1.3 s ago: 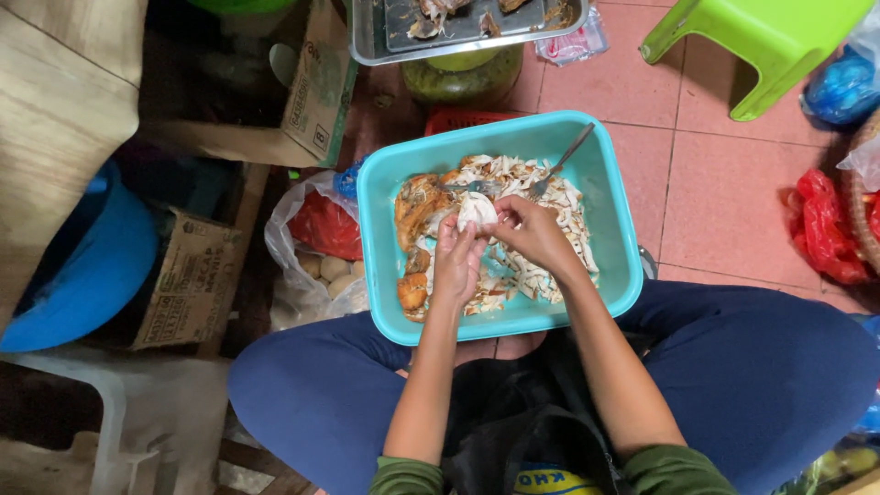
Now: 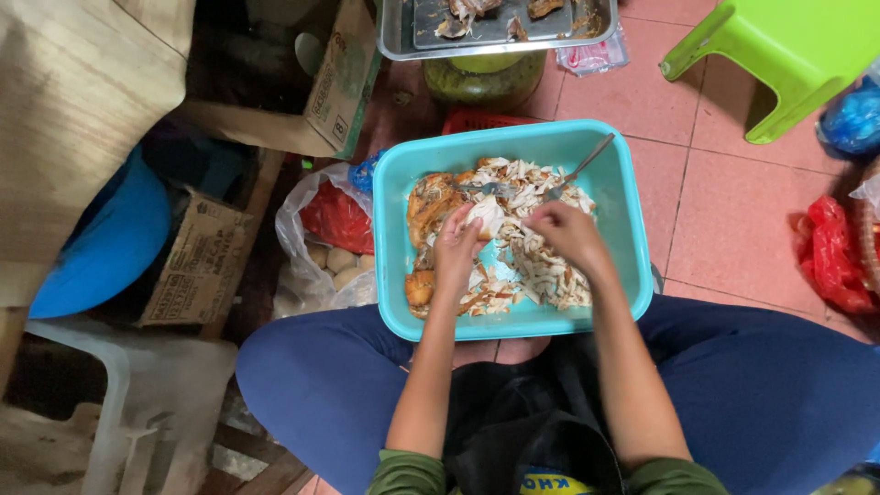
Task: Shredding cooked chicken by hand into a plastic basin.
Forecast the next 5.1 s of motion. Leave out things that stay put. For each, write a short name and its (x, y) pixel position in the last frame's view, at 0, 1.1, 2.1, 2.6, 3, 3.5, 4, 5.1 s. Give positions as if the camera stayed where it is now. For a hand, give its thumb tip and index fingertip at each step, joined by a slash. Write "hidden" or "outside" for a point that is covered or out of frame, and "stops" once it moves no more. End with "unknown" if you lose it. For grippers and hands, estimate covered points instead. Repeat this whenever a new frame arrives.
piece of white cooked chicken: (485, 217) (497, 228) (492, 215) (489, 218) (500, 213) (528, 234) (490, 195) (494, 217)
left hand: (477, 221)/(468, 205) (480, 236)/(481, 225) (490, 236)/(477, 220) (476, 237)/(475, 218) (496, 226)/(488, 221) (521, 256)/(510, 231) (494, 207)/(488, 201) (496, 222)/(487, 209)
right hand: (528, 227)/(533, 222) (521, 233)/(511, 221) (503, 232)/(508, 233) (520, 231)/(509, 230) (506, 233)/(516, 218) (578, 180)/(579, 174) (503, 209)/(495, 215) (518, 208)/(511, 207)

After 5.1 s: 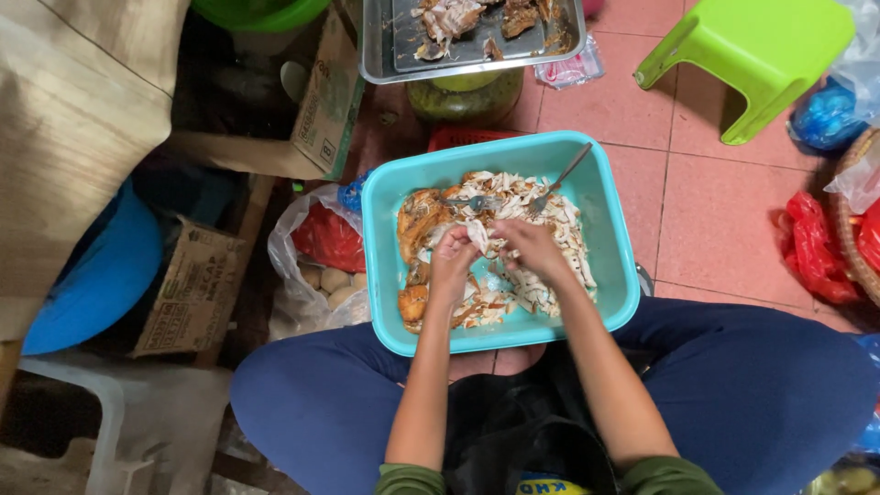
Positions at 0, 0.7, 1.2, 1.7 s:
right hand: (500, 226)/(494, 224) (484, 240)/(481, 229) (487, 257)/(484, 247) (483, 264)/(490, 261)

